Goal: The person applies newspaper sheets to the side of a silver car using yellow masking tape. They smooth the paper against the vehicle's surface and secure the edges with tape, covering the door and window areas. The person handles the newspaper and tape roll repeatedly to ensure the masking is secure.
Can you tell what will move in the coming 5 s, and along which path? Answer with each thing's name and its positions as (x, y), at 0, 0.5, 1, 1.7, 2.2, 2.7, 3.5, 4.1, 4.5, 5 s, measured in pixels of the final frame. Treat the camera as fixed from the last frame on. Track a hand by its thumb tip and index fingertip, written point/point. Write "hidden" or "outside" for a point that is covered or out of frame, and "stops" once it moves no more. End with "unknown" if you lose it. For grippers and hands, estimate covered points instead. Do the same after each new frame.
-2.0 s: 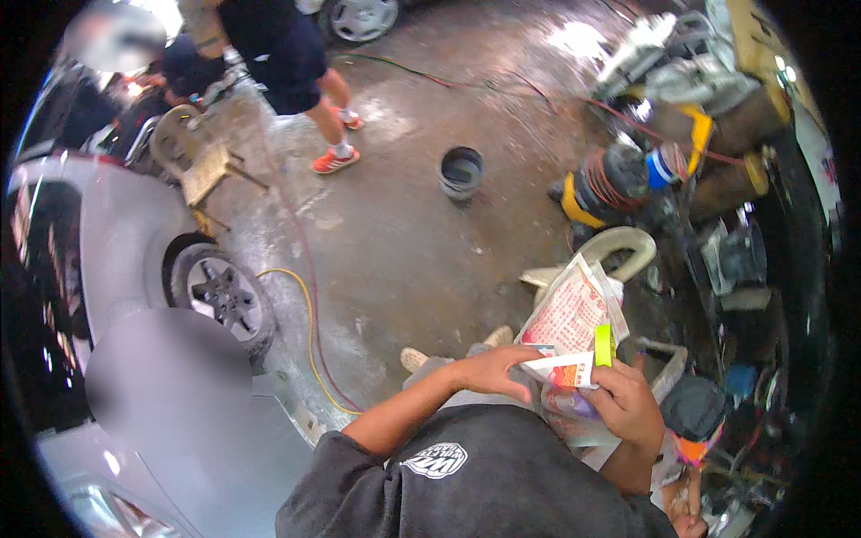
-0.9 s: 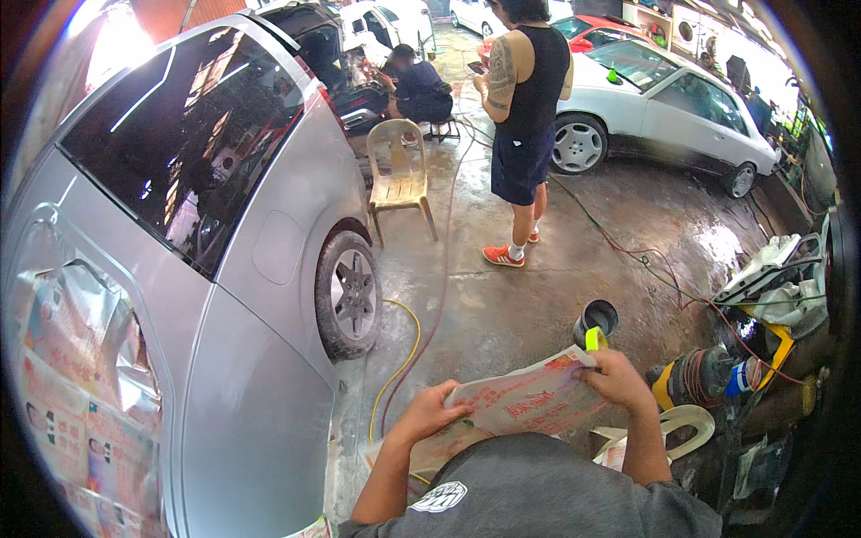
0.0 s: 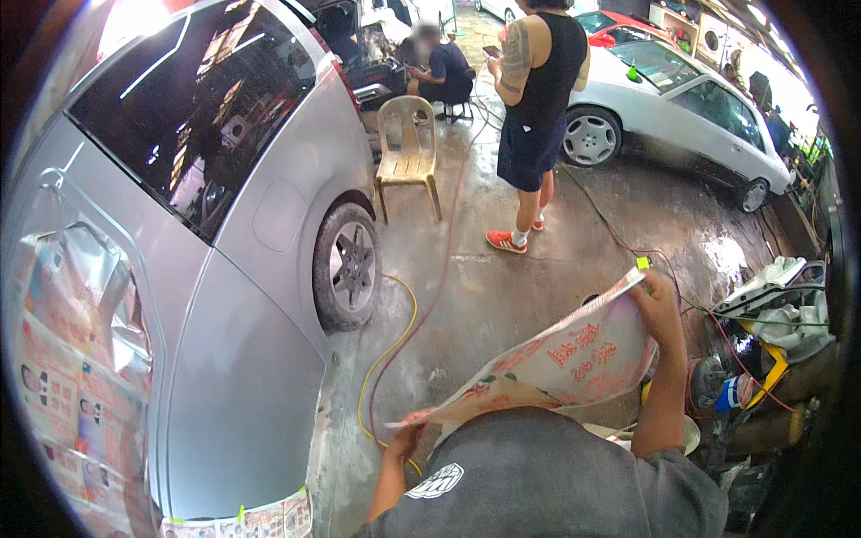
yellow masking tape roll: (643, 264) hidden hidden (654, 292) (613, 317) (536, 292) (567, 279) (585, 288) (587, 289) (593, 301)
red-printed newspaper sheet: (538, 370) (504, 323) (518, 333) (521, 362) (488, 343) (518, 359) (512, 352) (519, 356) stops
left hand: (425, 421)/(430, 417) (353, 335)/(355, 330) (376, 357)/(378, 348) (326, 343)/(338, 332) (352, 296)/(356, 276) (520, 336)/(539, 313) (476, 306)/(468, 302) (480, 317)/(472, 314) (476, 317)/(475, 307) (467, 315)/(475, 310)
right hand: (630, 286)/(629, 284) (628, 280)/(621, 274) (634, 334)/(630, 321) (679, 313)/(664, 304) (602, 342)/(593, 340) (517, 330)/(515, 317) (536, 310)/(536, 293) (560, 333)/(568, 321) (559, 332)/(571, 327) (563, 327)/(568, 316)

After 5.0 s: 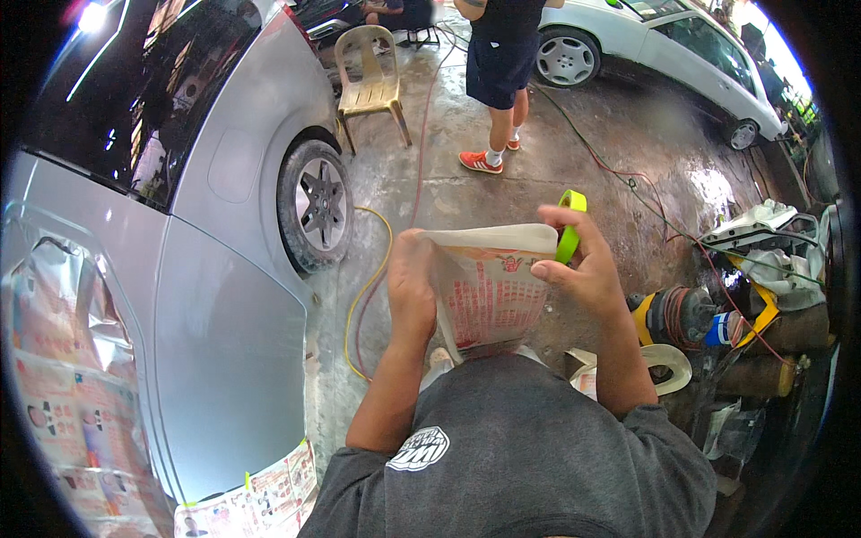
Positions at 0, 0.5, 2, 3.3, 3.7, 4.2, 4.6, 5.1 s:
yellow masking tape roll: (570, 222) (541, 226) (548, 267) (517, 263) (511, 272) (515, 284) (506, 286) (502, 286)
red-printed newspaper sheet: (490, 293) (497, 312) (401, 267) (487, 324) (483, 320) (468, 330) (397, 312) (379, 312)
left hand: (423, 242)/(431, 236) (478, 257)/(459, 217) (286, 166)/(293, 178) (493, 285)/(485, 283) (482, 287)/(476, 286) (473, 270)/(466, 262) (475, 315)/(469, 312) (460, 315)/(457, 311)
right hand: (535, 253)/(541, 240) (515, 268)/(511, 263) (534, 293)/(533, 289) (499, 293)/(498, 287) (499, 304)/(498, 299) (502, 319)/(501, 313) (493, 322)/(492, 316) (489, 324)/(488, 318)

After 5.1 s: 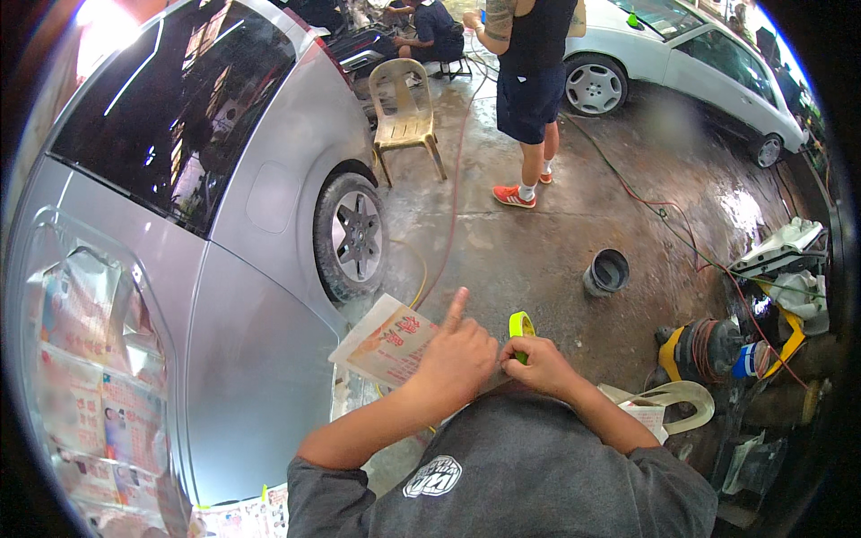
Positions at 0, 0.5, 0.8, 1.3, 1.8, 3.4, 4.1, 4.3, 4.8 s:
yellow masking tape roll: (522, 330) (521, 339) (515, 330) (524, 337) (528, 345) (522, 318) (573, 283) (544, 312) (534, 279)
red-printed newspaper sheet: (404, 350) (388, 342) (387, 366) (378, 362) (393, 383) (431, 389) (454, 352) (457, 324) (455, 306)
left hand: (479, 357)/(476, 353) (468, 367)/(462, 359) (488, 370)/(483, 365) (476, 378)/(470, 374) (474, 385)/(465, 382) (501, 364)/(497, 362) (434, 323)/(435, 331) (425, 293)/(428, 300) (515, 303)/(498, 287)
right hand: (507, 365)/(507, 359) (509, 375)/(509, 370) (500, 369)/(501, 363) (511, 377)/(511, 371) (519, 384)/(520, 379) (516, 360)/(518, 357) (570, 319)/(566, 318) (532, 322)/(525, 305) (511, 299)/(508, 285)

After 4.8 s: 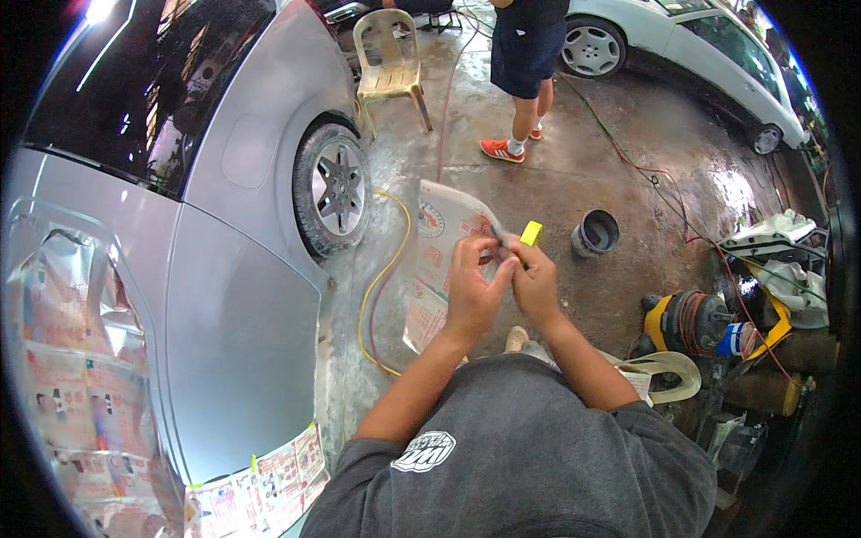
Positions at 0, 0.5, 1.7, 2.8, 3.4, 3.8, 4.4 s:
yellow masking tape roll: (530, 235) (528, 249) (552, 205) (573, 164) (562, 187) (593, 225) (624, 185)
red-printed newspaper sheet: (444, 262) (466, 244) (481, 260) (533, 311) (522, 301) (520, 300) (516, 276)
left hand: (510, 261)/(492, 243) (487, 252)/(487, 247) (442, 209)/(407, 179) (510, 220)/(510, 211) (498, 242)/(486, 240) (484, 280)/(474, 260) (409, 227)/(412, 234)
right hand: (505, 256)/(502, 241) (495, 271)/(499, 245) (528, 238)/(512, 237) (535, 217)/(538, 206) (528, 244)/(546, 230) (588, 285)/(594, 268) (618, 198)/(610, 201)

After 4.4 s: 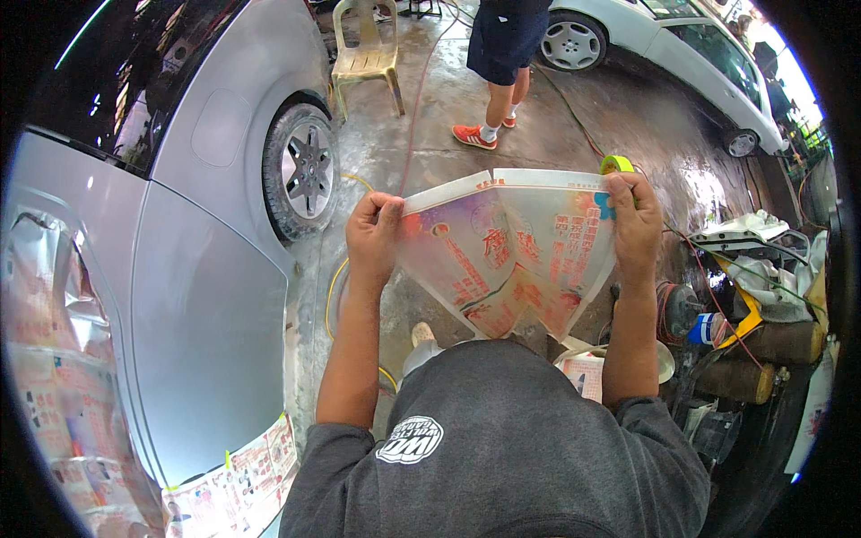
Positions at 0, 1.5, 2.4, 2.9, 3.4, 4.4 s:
yellow masking tape roll: (618, 168) hidden hidden (539, 227) hidden hidden
red-printed newspaper sheet: (509, 253) (438, 198) (427, 203) (446, 218) (403, 256) (400, 221)
left hand: (397, 200)/(399, 208) (352, 210)/(367, 196) (310, 273)/(356, 227) (402, 249)/(392, 220) (314, 229)/(320, 219) (359, 165)/(358, 165)
right hand: (612, 180)/(603, 183) (514, 174)/(487, 152) (582, 149)/(556, 137) (518, 227)/(510, 203) (521, 201)/(503, 202) (599, 380)/(592, 377)

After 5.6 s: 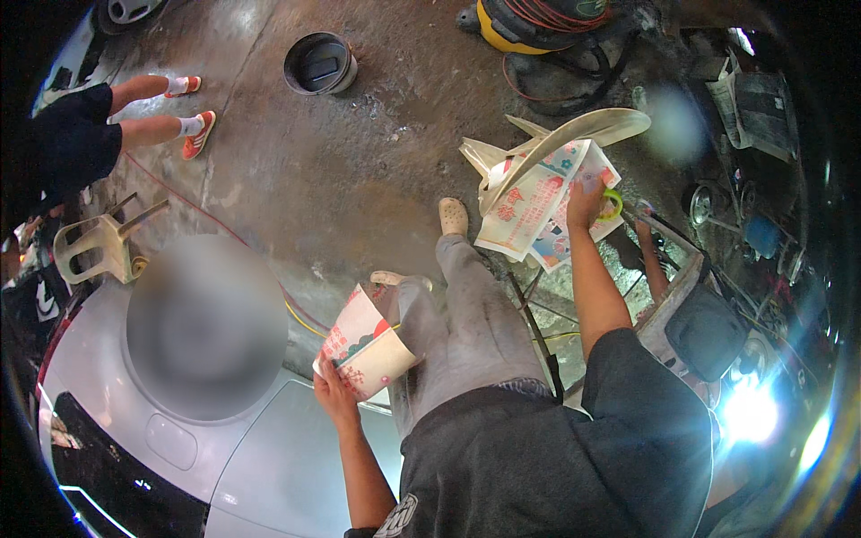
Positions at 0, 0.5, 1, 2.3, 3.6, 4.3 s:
yellow masking tape roll: (608, 204) (462, 256) (302, 480) (373, 513) (459, 526) (464, 518)
red-printed newspaper sheet: (366, 347) (345, 376) (318, 471) (413, 498) (489, 513) (495, 505)
torn red-printed newspaper piece: (533, 202) (514, 270) hidden hidden hidden hidden
left hand: (325, 363)/(326, 350) (355, 407)/(356, 395) (332, 469)/(323, 459) (465, 497)/(467, 494) (514, 509)/(515, 509) (513, 498)/(513, 497)
right hand: (577, 178)/(599, 174) (452, 281)/(440, 267) (333, 482)/(325, 472) (378, 509)/(372, 504) (467, 523)/(460, 522) (476, 514)/(472, 511)

